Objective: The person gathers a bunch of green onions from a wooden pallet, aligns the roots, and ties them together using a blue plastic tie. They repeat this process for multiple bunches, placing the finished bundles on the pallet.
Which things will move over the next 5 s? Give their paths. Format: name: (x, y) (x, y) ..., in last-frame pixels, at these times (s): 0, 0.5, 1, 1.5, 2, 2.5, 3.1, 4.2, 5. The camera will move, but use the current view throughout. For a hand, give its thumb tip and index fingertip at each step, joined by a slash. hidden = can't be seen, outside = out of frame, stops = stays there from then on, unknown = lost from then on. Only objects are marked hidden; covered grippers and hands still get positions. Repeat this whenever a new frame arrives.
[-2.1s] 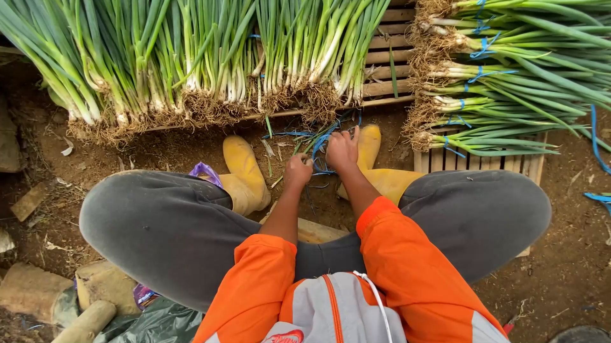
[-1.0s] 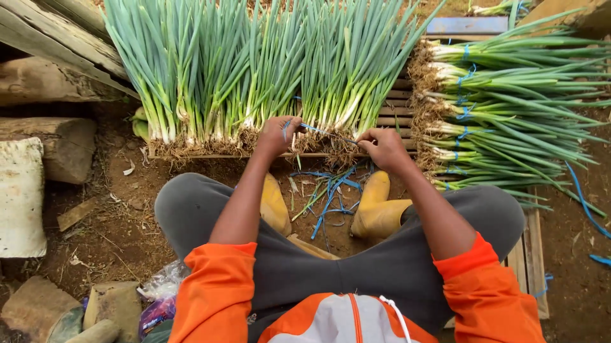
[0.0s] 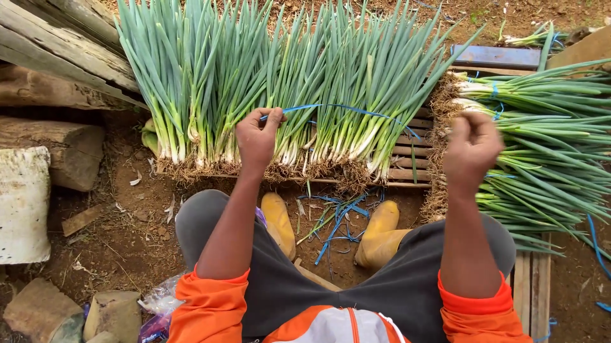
blue plastic tie: (339, 107) (358, 122) (378, 144) (363, 143) (352, 158) (327, 133) (358, 122) (385, 118) (428, 106)
left hand: (278, 111)/(280, 116) (355, 148)/(351, 146) (357, 191)/(359, 187) (353, 143)/(355, 134) (344, 139)/(343, 136) (324, 120)/(321, 117) (337, 129)/(333, 119) (361, 165)/(364, 159) (348, 143)/(351, 145)
right hand: (459, 121)/(461, 115) (369, 126)/(362, 121) (386, 120)/(385, 118) (366, 142)/(364, 142) (352, 153)/(350, 155) (348, 159)/(346, 153) (362, 143)/(360, 136) (386, 127)/(386, 121) (409, 120)/(408, 118)

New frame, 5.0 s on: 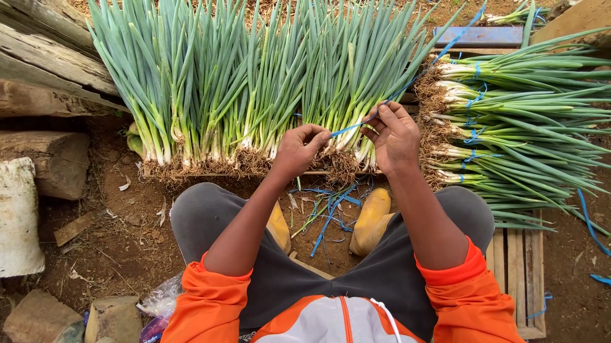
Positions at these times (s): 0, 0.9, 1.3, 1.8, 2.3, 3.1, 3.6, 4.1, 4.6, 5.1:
blue plastic tie: (401, 91) (353, 116) (360, 117) (336, 143) (331, 142) (261, 116) (217, 125) (305, 129) (368, 123) (364, 154)
left hand: (328, 135)/(330, 136) (298, 114)/(298, 111) (293, 112)/(293, 112) (313, 123)/(308, 121) (326, 132)/(326, 124) (159, 93)/(165, 93) (117, 105)/(123, 104) (305, 132)/(304, 131) (350, 192)/(352, 192) (342, 219)/(344, 219)
right hand: (385, 107)/(384, 106) (370, 114)/(372, 109) (358, 119)/(355, 124) (335, 138)/(337, 130) (327, 140)/(329, 142) (340, 137)/(337, 140) (395, 111)/(393, 113) (324, 137)/(308, 139) (376, 116)/(370, 125) (383, 90)/(377, 99)

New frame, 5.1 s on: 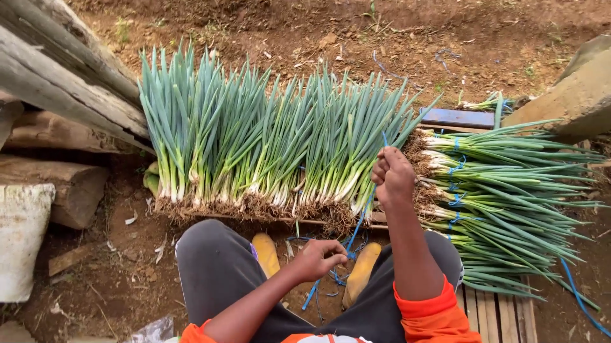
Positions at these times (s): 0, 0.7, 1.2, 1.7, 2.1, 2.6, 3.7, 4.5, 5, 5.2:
blue plastic tie: (368, 200) (375, 187) (397, 184) (402, 191) (389, 179) (369, 149) (350, 177) (369, 165) (362, 218) (358, 243)
bunch of green onions: (284, 152) (284, 152) (284, 152) (289, 138) (283, 136) (286, 140) (338, 148) (356, 139) (371, 142) (374, 136)
left hand: (344, 259)/(346, 260) (323, 268)/(322, 268) (282, 175)/(262, 163) (284, 184)/(269, 178) (279, 179)/(263, 168) (295, 180)/(277, 171) (321, 170)/(323, 167) (294, 188)/(295, 193) (270, 186)/(270, 189) (270, 162)/(261, 160)
right hand: (389, 148)/(383, 155) (399, 125)/(396, 135) (411, 129)/(398, 137) (420, 131)/(408, 138) (411, 134)/(405, 139) (352, 157)/(359, 167) (315, 177)/(340, 169) (352, 172)/(351, 166) (373, 168)/(369, 158) (373, 171)/(368, 158)

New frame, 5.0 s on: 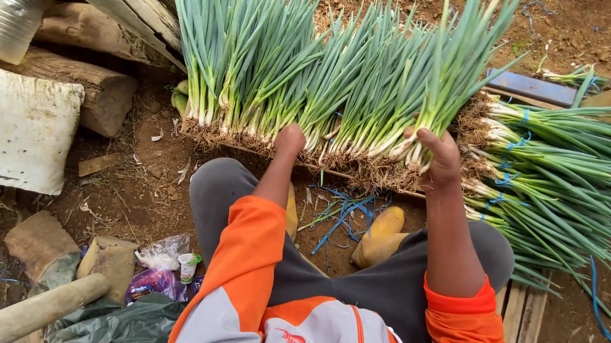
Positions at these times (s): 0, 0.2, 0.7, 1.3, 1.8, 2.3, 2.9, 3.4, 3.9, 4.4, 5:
blue plastic tie: (397, 182) (388, 208) (378, 192) (402, 187) (416, 183) (396, 193) hidden hidden (438, 133) (436, 130) hidden
bunch of green onions: (442, 95) (453, 93) (459, 77) (462, 79) (463, 79) (463, 78) (462, 82) (457, 90) (444, 84) (446, 81) (450, 87)
left hand: (297, 133)/(296, 136) (301, 107)/(291, 104) (261, 109)/(249, 104) (261, 106)/(258, 102) (252, 120)/(249, 123) (259, 107)/(258, 107) (276, 121)/(271, 126) (282, 110)/(283, 111) (363, 119)/(371, 113) (392, 150)/(390, 133) (366, 129)/(377, 125)
right hand: (423, 129)/(419, 117) (424, 132)/(419, 117) (422, 122)/(423, 108) (422, 127)/(425, 115) (423, 128)/(425, 117) (423, 128)/(426, 117) (422, 127)/(428, 119) (420, 130)/(427, 123) (403, 132)/(414, 126) (402, 128)/(411, 121) (412, 127)/(414, 122)

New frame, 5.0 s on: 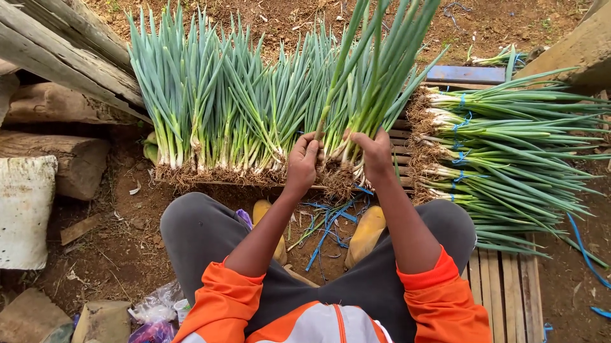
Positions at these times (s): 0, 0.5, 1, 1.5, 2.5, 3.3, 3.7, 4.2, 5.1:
bunch of green onions: (374, 91) (373, 87) (382, 94) (389, 94) (392, 96) (388, 97) (397, 98) (414, 95) (389, 94)
left hand: (314, 140)/(324, 135) (330, 145)/(341, 150) (337, 149)/(334, 141) (335, 146)/(341, 147) (337, 147)/(337, 143) (336, 145)/(341, 145) (338, 148)/(340, 146) (307, 130)/(306, 132) (342, 161)/(339, 161)
right hand: (351, 130)/(352, 126) (350, 141)/(349, 126) (346, 134)/(344, 137) (352, 133)/(351, 134) (360, 136)/(358, 133) (354, 139)/(355, 134) (359, 141)/(356, 138) (380, 133)/(372, 129) (357, 145)/(354, 132)

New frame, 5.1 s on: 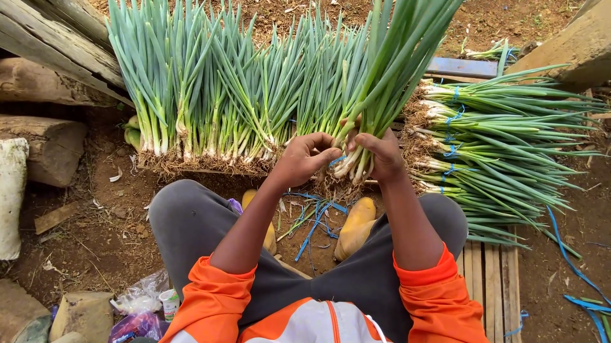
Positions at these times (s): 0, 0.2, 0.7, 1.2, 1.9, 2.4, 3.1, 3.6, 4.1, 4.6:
blue plastic tie: (337, 161) (337, 160) (337, 158) hidden hidden hidden hidden (343, 155) (332, 170) (321, 185)
bunch of green onions: (390, 86) (396, 91) (397, 89) (397, 91) (402, 97) (401, 95) (403, 96) (406, 96) (404, 96) (414, 93)
left hand: (339, 154)/(336, 154) (339, 154)/(335, 148) (339, 146)/(340, 150) (339, 147)/(337, 131) (331, 137)/(330, 139) (329, 136)/(332, 137) (334, 157)/(337, 149) (336, 153)/(341, 148) (336, 146)/(340, 153) (335, 161)/(344, 142)
right hand: (356, 138)/(352, 125) (357, 132)/(354, 127) (351, 133)/(350, 131) (350, 130)/(349, 128) (351, 125)/(350, 127) (354, 125)/(351, 125) (357, 131)/(351, 128) (360, 132)/(357, 128) (358, 133)/(355, 128) (370, 126)/(366, 123)

